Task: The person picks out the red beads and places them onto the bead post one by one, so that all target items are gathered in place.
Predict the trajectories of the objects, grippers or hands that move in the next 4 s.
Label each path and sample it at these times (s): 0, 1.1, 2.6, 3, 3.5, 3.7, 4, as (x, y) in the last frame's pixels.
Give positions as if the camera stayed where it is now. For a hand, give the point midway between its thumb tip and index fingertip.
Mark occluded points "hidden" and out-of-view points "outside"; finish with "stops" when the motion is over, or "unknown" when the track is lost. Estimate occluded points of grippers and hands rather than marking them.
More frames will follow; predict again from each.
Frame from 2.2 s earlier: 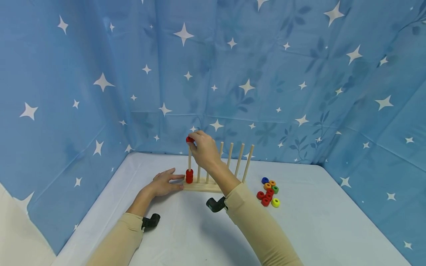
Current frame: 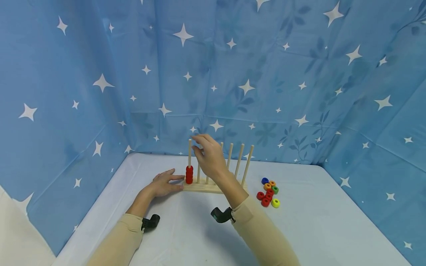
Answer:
right hand: (195, 142) (208, 153) (230, 149) (242, 146) (250, 145) (253, 145) (255, 146)

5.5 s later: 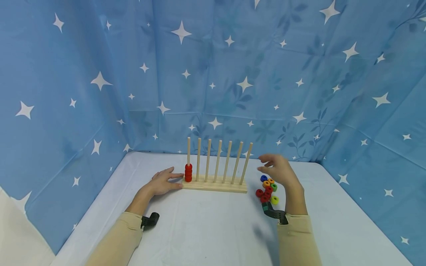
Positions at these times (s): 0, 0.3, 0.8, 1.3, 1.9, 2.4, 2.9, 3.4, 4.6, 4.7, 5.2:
red wooden bead: (260, 193) (260, 193) (260, 193) (260, 193) (260, 193) (258, 191) (256, 190) (256, 183) (254, 169) (253, 167) (252, 159)
right hand: (262, 164) (261, 168) (261, 178) (262, 186) (262, 192) (261, 191) (259, 191) (258, 186) (254, 170) (254, 168) (253, 159)

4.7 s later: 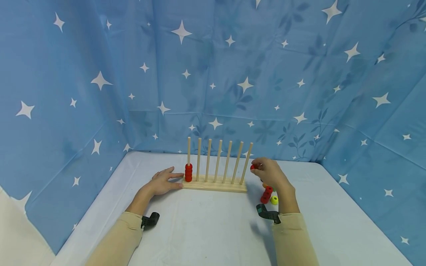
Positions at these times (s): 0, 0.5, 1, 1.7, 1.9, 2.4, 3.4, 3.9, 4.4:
red wooden bead: (254, 167) (252, 159) (255, 153) (253, 148) (250, 147) (238, 146) (226, 147) (221, 148) (219, 149)
right hand: (254, 168) (253, 159) (256, 153) (255, 148) (252, 147) (240, 147) (227, 148) (223, 149) (221, 149)

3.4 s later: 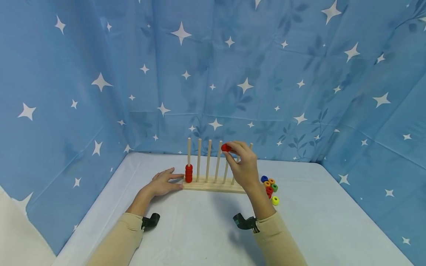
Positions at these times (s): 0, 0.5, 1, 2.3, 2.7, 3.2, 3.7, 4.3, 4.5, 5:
red wooden bead: (226, 148) (221, 149) (219, 149) (204, 156) (199, 151) (194, 147) (192, 142) (191, 140) stops
right hand: (227, 148) (223, 150) (221, 149) (205, 156) (200, 152) (195, 148) (193, 142) (191, 140) stops

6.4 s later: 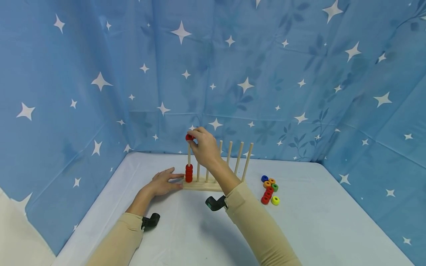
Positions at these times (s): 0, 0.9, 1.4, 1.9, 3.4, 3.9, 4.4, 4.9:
red wooden bead: (190, 137) (189, 139) (189, 163) stops
right hand: (189, 137) (190, 138) (191, 138) (193, 142) (213, 153) (221, 149) (233, 146) (247, 143)

